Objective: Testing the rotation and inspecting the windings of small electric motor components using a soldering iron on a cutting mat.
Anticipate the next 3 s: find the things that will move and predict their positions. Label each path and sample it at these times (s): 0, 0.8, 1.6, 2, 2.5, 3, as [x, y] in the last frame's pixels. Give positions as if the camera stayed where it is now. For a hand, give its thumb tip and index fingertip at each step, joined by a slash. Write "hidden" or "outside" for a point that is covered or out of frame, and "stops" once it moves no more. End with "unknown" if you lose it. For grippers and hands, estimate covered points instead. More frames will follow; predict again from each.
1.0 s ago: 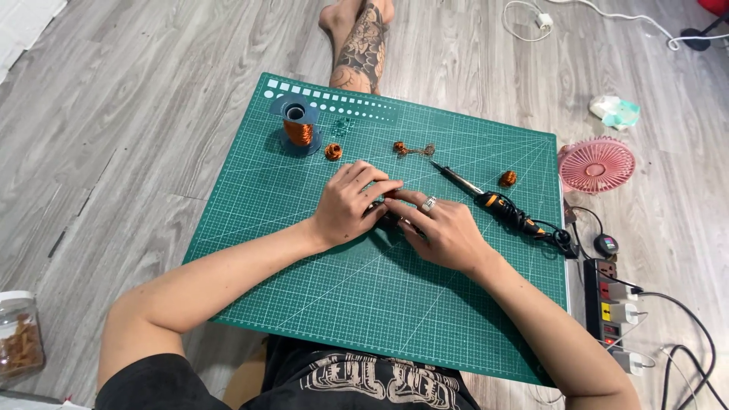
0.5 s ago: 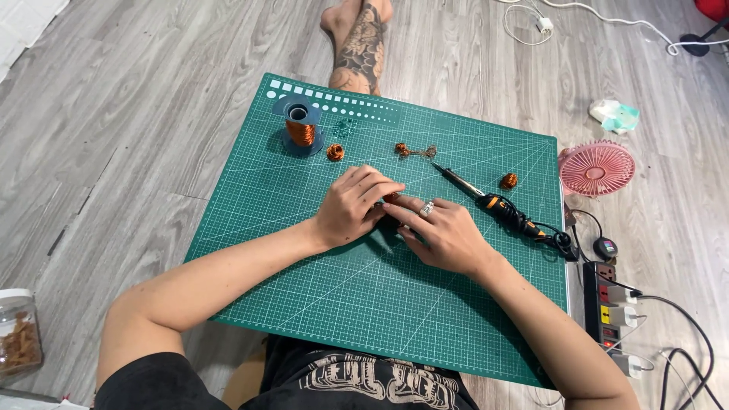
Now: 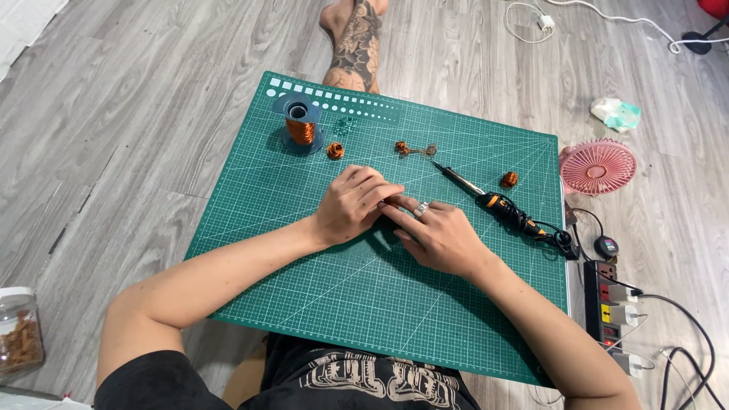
left hand: [394, 194]/[402, 185] [392, 192]/[397, 167] stops
right hand: [400, 226]/[384, 205] [403, 214]/[407, 180] [398, 220]/[403, 185] [400, 218]/[404, 174] [398, 221]/[403, 191] [393, 224]/[398, 194]

